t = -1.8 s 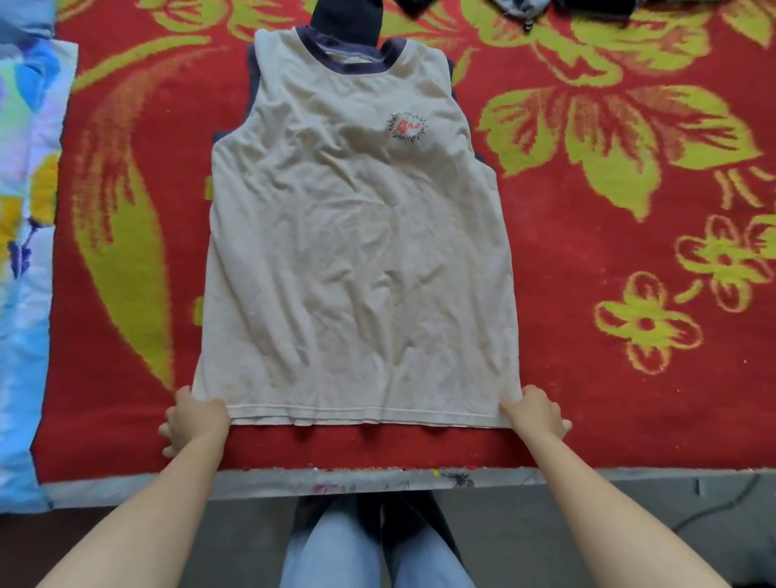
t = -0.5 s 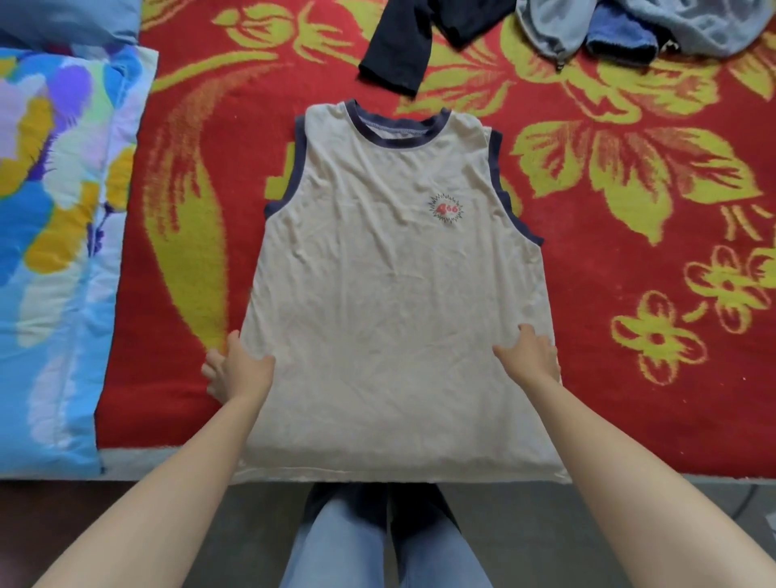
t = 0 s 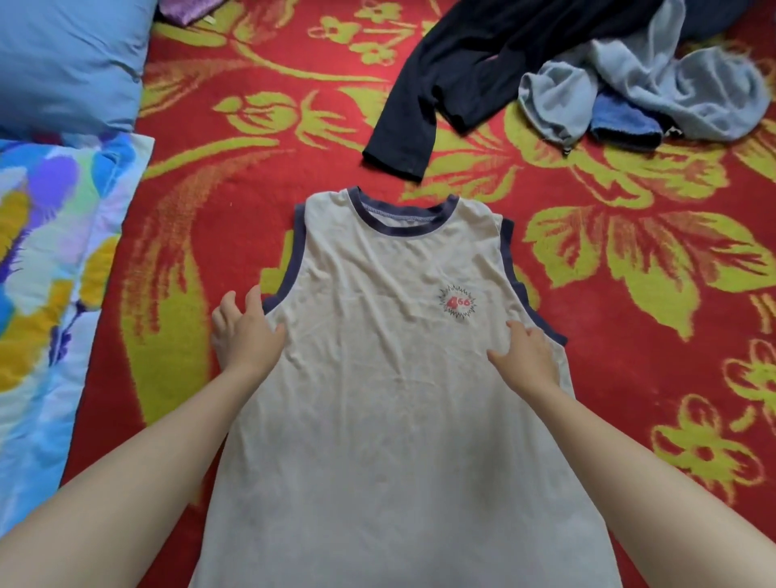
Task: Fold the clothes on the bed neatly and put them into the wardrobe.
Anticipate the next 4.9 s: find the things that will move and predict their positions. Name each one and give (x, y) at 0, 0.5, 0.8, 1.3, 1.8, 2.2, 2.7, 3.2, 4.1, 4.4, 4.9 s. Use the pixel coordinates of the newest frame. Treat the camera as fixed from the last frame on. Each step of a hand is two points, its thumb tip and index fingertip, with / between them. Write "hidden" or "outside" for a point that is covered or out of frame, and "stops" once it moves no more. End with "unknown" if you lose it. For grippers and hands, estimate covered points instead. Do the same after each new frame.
white sleeveless shirt with navy trim: (398, 406) (398, 406) (394, 362) (390, 369) (400, 407) (396, 454) (396, 455) (396, 457) (403, 464) (403, 483) (402, 490)
left hand: (277, 322)/(253, 287) (312, 257)/(307, 227) (317, 234)/(320, 241) (323, 205)/(325, 207) (291, 237)/(290, 237) (272, 371)/(285, 365) (302, 366)/(312, 365) (317, 330)/(308, 324) (250, 321)/(259, 313) (246, 440)/(264, 429) (239, 398)/(246, 382)
right hand: (490, 345)/(511, 318) (496, 284)/(488, 261) (505, 252)/(499, 238) (491, 226)/(492, 231) (556, 253)/(551, 261) (528, 374)/(529, 371) (550, 397)/(524, 379) (490, 328)/(499, 325) (551, 343)/(562, 334) (567, 432)/(549, 426) (568, 437)/(556, 405)

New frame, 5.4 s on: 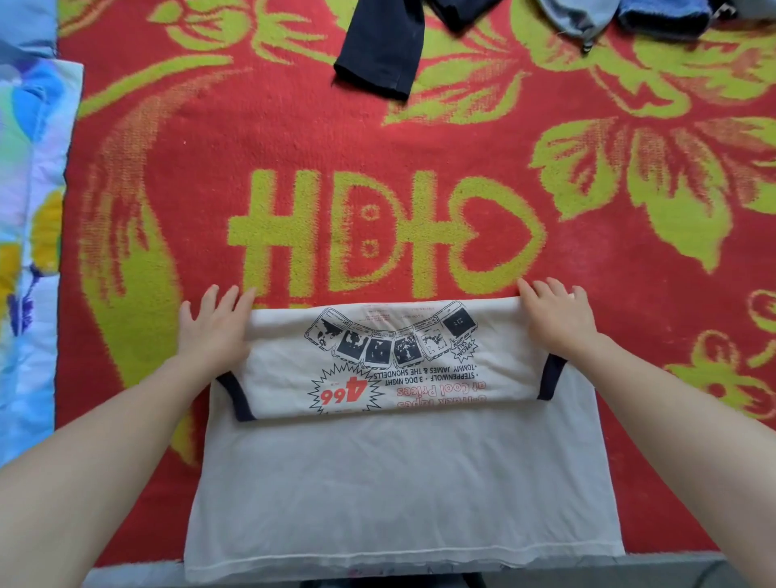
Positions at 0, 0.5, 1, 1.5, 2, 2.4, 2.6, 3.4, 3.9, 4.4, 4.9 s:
white sleeveless shirt with navy trim: (404, 434) (396, 364) (403, 414) (403, 410) (397, 410) (399, 411) (394, 408) (318, 437) (286, 404) (287, 399) (219, 478)
left hand: (240, 334)/(248, 289) (168, 275)/(165, 292) (167, 435)/(154, 452) (195, 446)/(202, 434) (200, 357)/(206, 359) (198, 372)/(181, 355) (242, 446)/(245, 407) (255, 528)/(244, 463) (205, 532)/(163, 470) (237, 503)/(244, 436) (117, 553)/(143, 507)
right hand: (542, 309)/(526, 278) (606, 258)/(606, 261) (638, 417)/(624, 426) (561, 477)/(569, 456) (550, 366)/(552, 346) (560, 382)/(600, 354) (552, 411)/(610, 397) (391, 419)/(400, 385) (319, 540)/(309, 476) (378, 463)/(336, 439) (331, 461)/(286, 465)

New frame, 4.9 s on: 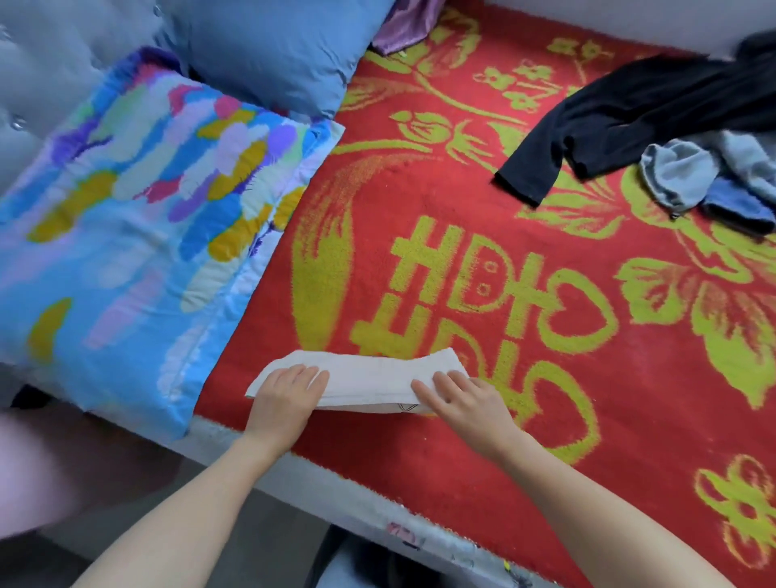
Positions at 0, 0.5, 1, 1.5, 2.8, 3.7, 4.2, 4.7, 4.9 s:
white sleeveless shirt with navy trim: (364, 379) outside hidden hidden outside outside outside hidden hidden
left hand: (302, 390)/(324, 371) outside unknown
right hand: (452, 388)/(424, 378) outside unknown

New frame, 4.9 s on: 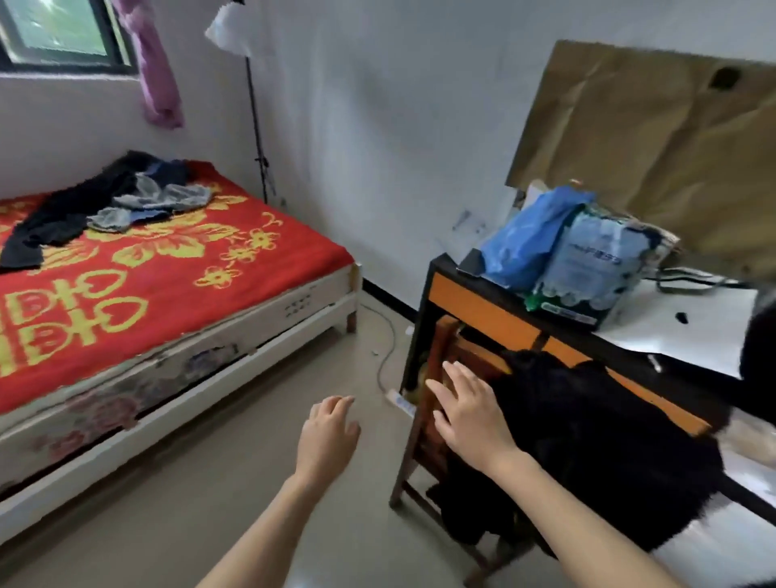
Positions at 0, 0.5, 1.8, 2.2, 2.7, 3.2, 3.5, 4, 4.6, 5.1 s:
black short-sleeved T-shirt: (594, 449) (570, 458) (689, 346) (648, 305) (434, 273) (184, 279) (46, 236) outside (3, 188) (3, 181)
left hand: (352, 416)/(349, 390) (538, 407)/(549, 365) (549, 296)/(553, 306) (532, 318)/(534, 308) (284, 247)/(282, 239) (13, 243)/(20, 235) outside outside outside outside
right hand: (443, 441)/(438, 402) (610, 427)/(629, 401) outside (725, 96)/(706, 96) (606, 143)/(600, 154) (293, 173)/(294, 186) (166, 166)/(168, 181) (39, 203)/(43, 190) outside outside

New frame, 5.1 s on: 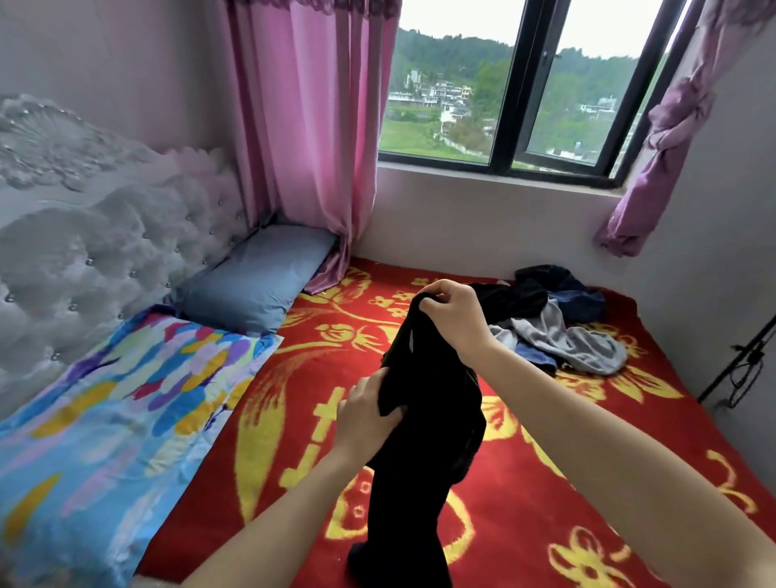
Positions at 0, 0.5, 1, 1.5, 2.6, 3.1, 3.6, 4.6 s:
black short-sleeved T-shirt: (424, 430) (419, 440) (400, 447) (381, 452) (381, 437) (412, 436) (397, 495) outside
left hand: (405, 402)/(387, 369) (358, 356)/(361, 361) (352, 340)/(360, 336) (363, 312)/(370, 317) (328, 332)/(334, 321) (332, 305)/(342, 297) (325, 390)/(333, 388) (234, 386)/(240, 363)
right hand: (423, 302)/(416, 300) (485, 335)/(484, 331) (503, 386)/(488, 381) (480, 417)/(471, 402) (521, 347)/(521, 353) (555, 323)/(566, 311) (550, 469)/(547, 443) (715, 477)/(704, 464)

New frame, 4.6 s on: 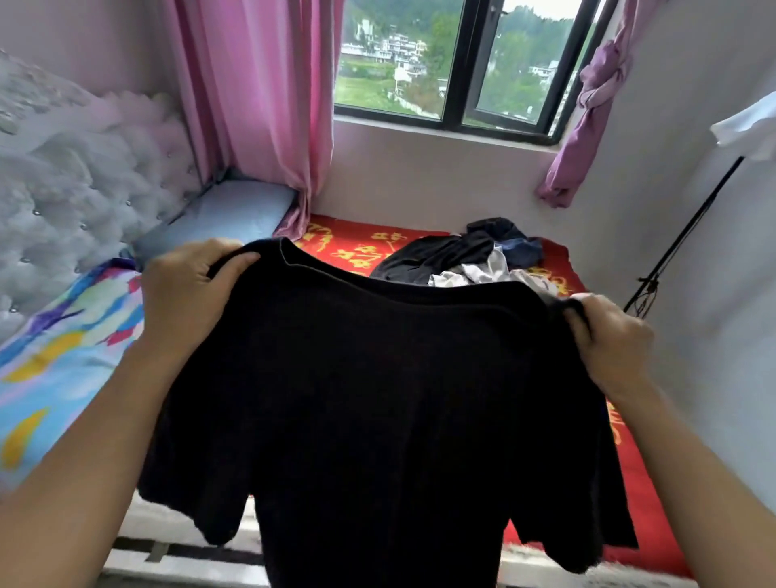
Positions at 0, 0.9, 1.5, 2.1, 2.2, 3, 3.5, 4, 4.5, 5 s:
black short-sleeved T-shirt: (388, 436) (356, 396) (362, 403) (358, 399) (356, 401) (356, 412) (364, 416) (364, 431) (362, 425) (362, 425)
left hand: (253, 247)/(249, 244) (297, 408)/(283, 400) (295, 539)/(299, 508) (238, 470)/(246, 459) (223, 482)/(231, 470) (242, 500)/(245, 502) (228, 507)/(232, 495) (218, 566)/(223, 542) (248, 538)/(237, 529) (283, 433)/(276, 423)
right hand: (566, 297)/(565, 299) (401, 414)/(417, 413) (405, 481)/(431, 474) (457, 496)/(454, 489) (461, 510)/(460, 506) (407, 523)/(435, 508) (479, 536)/(484, 523) (505, 579)/(504, 547) (459, 536)/(467, 516) (424, 438)/(432, 427)

